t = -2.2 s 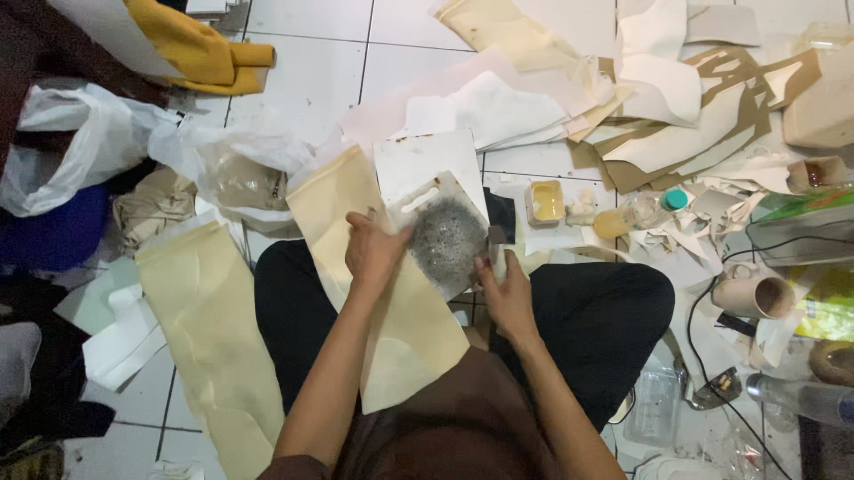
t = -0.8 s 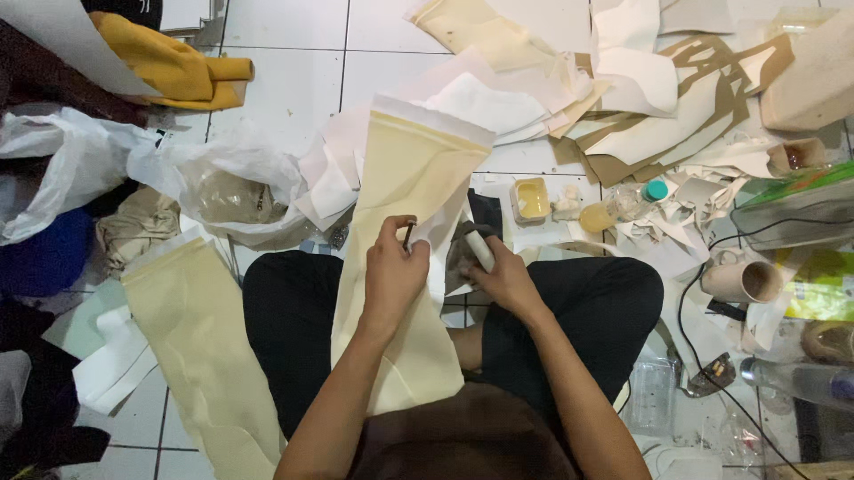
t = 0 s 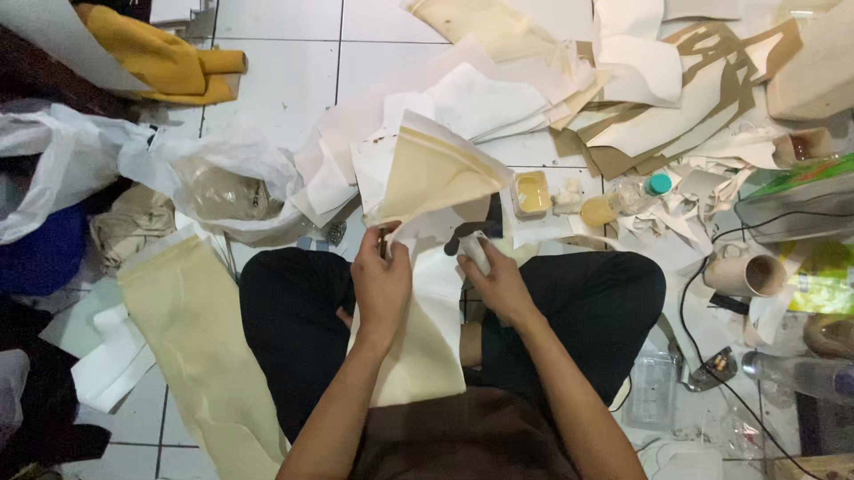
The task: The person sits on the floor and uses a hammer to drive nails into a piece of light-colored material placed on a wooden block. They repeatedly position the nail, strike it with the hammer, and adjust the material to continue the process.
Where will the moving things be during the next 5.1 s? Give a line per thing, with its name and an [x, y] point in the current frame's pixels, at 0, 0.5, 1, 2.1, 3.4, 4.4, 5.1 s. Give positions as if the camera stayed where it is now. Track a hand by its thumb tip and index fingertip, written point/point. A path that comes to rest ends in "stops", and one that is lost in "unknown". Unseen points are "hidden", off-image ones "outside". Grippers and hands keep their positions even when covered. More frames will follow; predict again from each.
hammer with pale handle: [472, 244] [479, 234] [482, 231] [485, 228] [483, 239] [520, 255] [480, 255]
nail-like metal punch: [384, 244] [407, 227] [427, 213] [429, 232] [432, 233] [444, 234] [397, 219]
left hand: [393, 247]/[395, 225] [448, 252]/[456, 223] [417, 191]/[440, 196] [433, 236]/[441, 235] [436, 237]/[440, 235] [443, 235]/[446, 239] [397, 216]/[407, 225]
right hand: [458, 254]/[469, 239] [459, 252]/[469, 231] [458, 253]/[474, 232] [470, 245]/[475, 231] [474, 256]/[489, 238] [475, 258]/[477, 242] [473, 267]/[487, 268]

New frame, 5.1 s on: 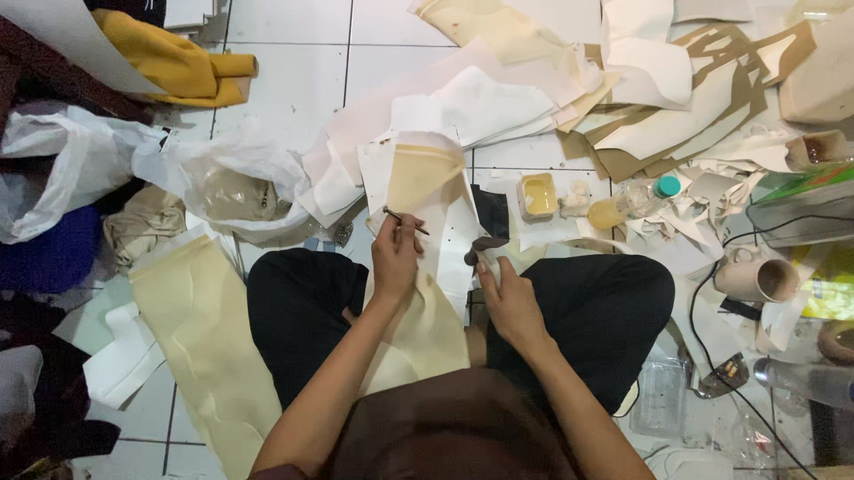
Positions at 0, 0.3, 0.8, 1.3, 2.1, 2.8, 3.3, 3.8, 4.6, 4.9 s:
cream sheet with white backing: [422, 260] [425, 261] [409, 230] [413, 229] [398, 213] [416, 220] [418, 197] [390, 191] [409, 158] [409, 162]
hammer with pale handle: [487, 257] [488, 259] [481, 257] [489, 235] [481, 213] [512, 215] [500, 217] [489, 217] [469, 243] [466, 248]
nail-like metal punch: [404, 220] [419, 240] [378, 213] [394, 202] hidden hidden [451, 272] [430, 289] [397, 229] [385, 206]
left hand: [405, 217]/[414, 226] [431, 241]/[425, 251] [383, 206]/[386, 207] [394, 226]/[395, 214] [400, 268]/[391, 262] [433, 287]/[434, 279] [438, 282]/[434, 284] [343, 297]/[375, 253] [432, 270]/[434, 264] [390, 205]/[409, 199]
right hand: [479, 269]/[493, 270] [477, 269]/[494, 267] [440, 286]/[473, 264] [462, 245]/[483, 240] [458, 231]/[475, 228] [483, 227]/[499, 223] [462, 241]/[485, 240] [456, 227]/[471, 229] [452, 248]/[473, 242] [454, 254]/[468, 243]

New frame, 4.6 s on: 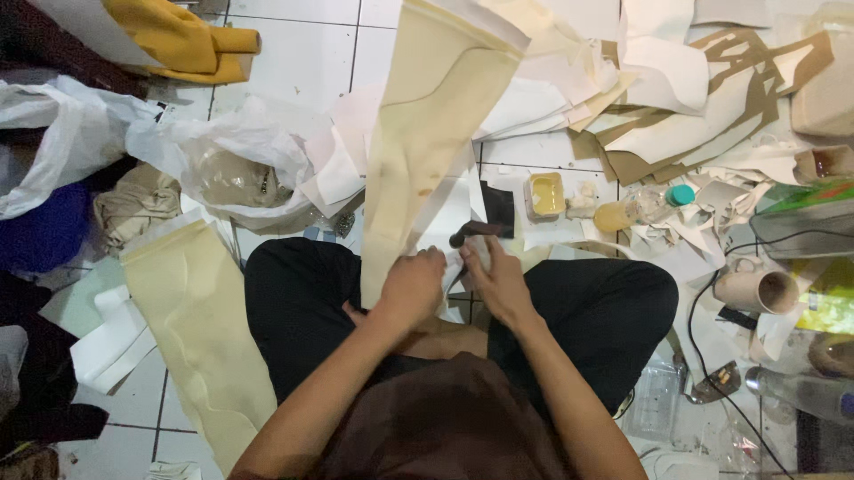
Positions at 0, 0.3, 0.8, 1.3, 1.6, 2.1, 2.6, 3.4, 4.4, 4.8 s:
cream sheet with white backing: [423, 153] [422, 158] [423, 160] [422, 158] [421, 158] [420, 159] [424, 185] [424, 185] [432, 149] [430, 151]
nail-like metal punch: [404, 225] [392, 201] [418, 224] [402, 218] [421, 227] [408, 212] [444, 245] [449, 254] [411, 211] [420, 232]
left hand: [438, 269]/[440, 262] [399, 200]/[417, 194] [431, 222]/[432, 215] [406, 216]/[416, 219] [423, 223]/[430, 221] [411, 211]/[418, 210] [441, 242]/[449, 238] [456, 250]/[465, 254] [422, 210]/[433, 213] [430, 230]/[431, 226]

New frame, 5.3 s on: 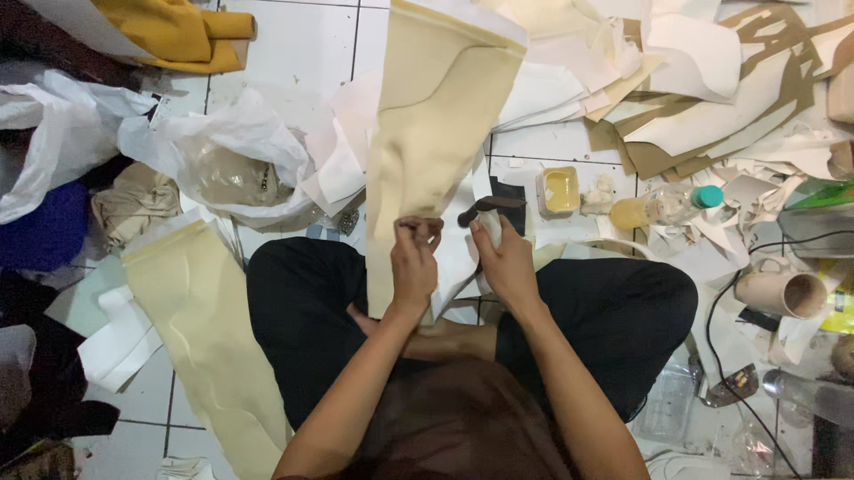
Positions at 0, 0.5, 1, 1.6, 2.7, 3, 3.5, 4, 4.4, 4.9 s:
cream sheet with white backing: [434, 153] [436, 150] [433, 149] [429, 155] [435, 160] [437, 156] [435, 146] [433, 135] stops
hammer with pale handle: [490, 219] [501, 213] [493, 239] [503, 227] [485, 247] [497, 240] [497, 248] [500, 260] [508, 253] [505, 246]
nail-like metal punch: [416, 227] [419, 234] [421, 233] [406, 226] [416, 208] [422, 222] [418, 231] [412, 228] [426, 229] [427, 229]
left hand: [423, 225]/[427, 225] [425, 234]/[429, 233] [423, 233]/[426, 228] [416, 229]/[417, 220] [420, 208]/[430, 209] [425, 221]/[426, 219] [421, 230]/[428, 226] [416, 228]/[418, 221] [429, 228]/[435, 220] [427, 229]/[435, 220]
right hand: [467, 217]/[484, 222] [484, 217]/[489, 229] [473, 235]/[495, 236] [489, 228]/[493, 254] [465, 251]/[485, 243] [476, 241]/[493, 238] [480, 245]/[487, 246] [476, 263]/[487, 249] [489, 258]/[494, 279] [486, 241]/[491, 263]

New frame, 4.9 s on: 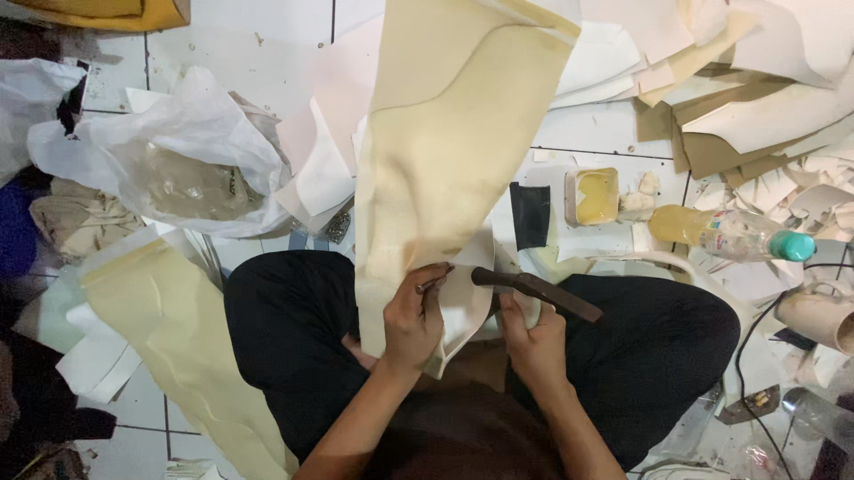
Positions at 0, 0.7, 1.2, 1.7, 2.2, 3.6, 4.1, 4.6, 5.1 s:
cream sheet with white backing: [447, 167] [445, 168] [439, 180] [434, 188] [441, 187] [444, 179] [441, 182] stops
hammer with pale handle: [528, 296] [522, 290] [584, 322] [604, 455] [523, 300] [520, 300] [522, 301] [519, 299] [573, 415]
nail-like metal punch: [432, 281] [438, 286] [452, 278] [458, 271] [416, 263] [428, 280] [438, 286] [445, 284] [458, 283]
left hand: [433, 279]/[443, 271] [441, 280]/[449, 277] [450, 278]/[456, 276] [450, 280]/[458, 272] [431, 272]/[434, 268] [436, 277]/[441, 271] [438, 283]/[449, 273] [444, 283]/[452, 273] [449, 288]/[458, 282]
right hand: [506, 290]/[509, 311] [492, 292]/[503, 297] [529, 351]/[526, 313] [543, 441]/[559, 387] [506, 327]/[528, 297] [504, 310]/[513, 291] [505, 303]/[517, 286] [502, 307]/[515, 292] [566, 439]/[577, 425]

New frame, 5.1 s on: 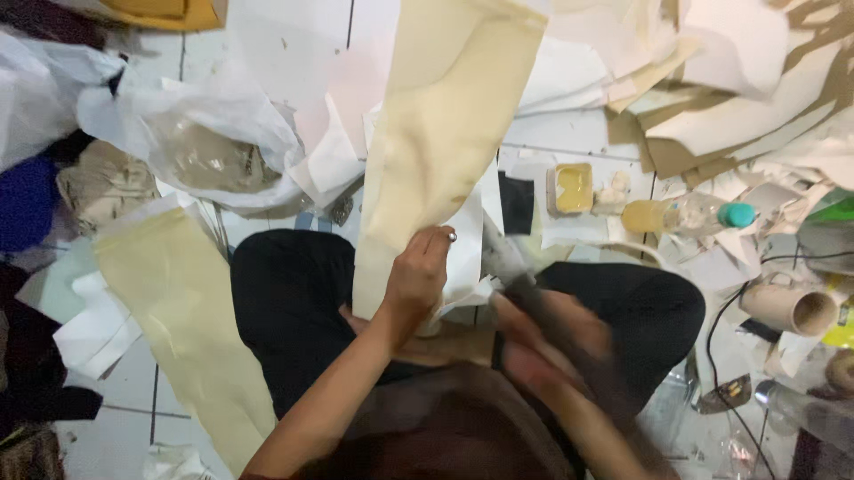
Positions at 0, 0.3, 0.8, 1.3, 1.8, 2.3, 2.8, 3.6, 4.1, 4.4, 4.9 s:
cream sheet with white backing: [436, 147] [435, 138] [435, 149] [441, 142] [445, 145] [451, 149] [457, 148] [454, 149] [445, 150] [445, 154] [431, 147]
hammer with pale handle: [547, 313] [490, 250] [496, 252] [496, 252] [502, 256] [518, 264] [523, 262] [524, 262] [504, 267] [485, 286] [532, 294]
nail-like metal punch: [451, 236] [438, 222] [424, 225] [409, 228] [423, 244] [418, 266] [426, 256] [427, 250] [444, 256] [451, 251] [437, 242]
left hand: [443, 240]/[450, 235] [438, 228]/[440, 225] [443, 250]/[448, 235] [418, 235]/[421, 239] [430, 245]/[428, 232] [426, 263]/[433, 254] [431, 257]/[434, 243] [433, 253]/[434, 239] [437, 261]/[445, 241] [449, 257]/[451, 254] [441, 245]/[439, 245]
right hand: [541, 328]/[551, 326] [496, 280]/[476, 258] [474, 253]/[484, 265] [480, 254]/[482, 262] [481, 256]/[489, 241] [502, 272]/[505, 295] [511, 265]/[501, 292] [509, 267]/[506, 293] [484, 272]/[489, 257] [465, 298]/[494, 313] [501, 295]/[514, 317]

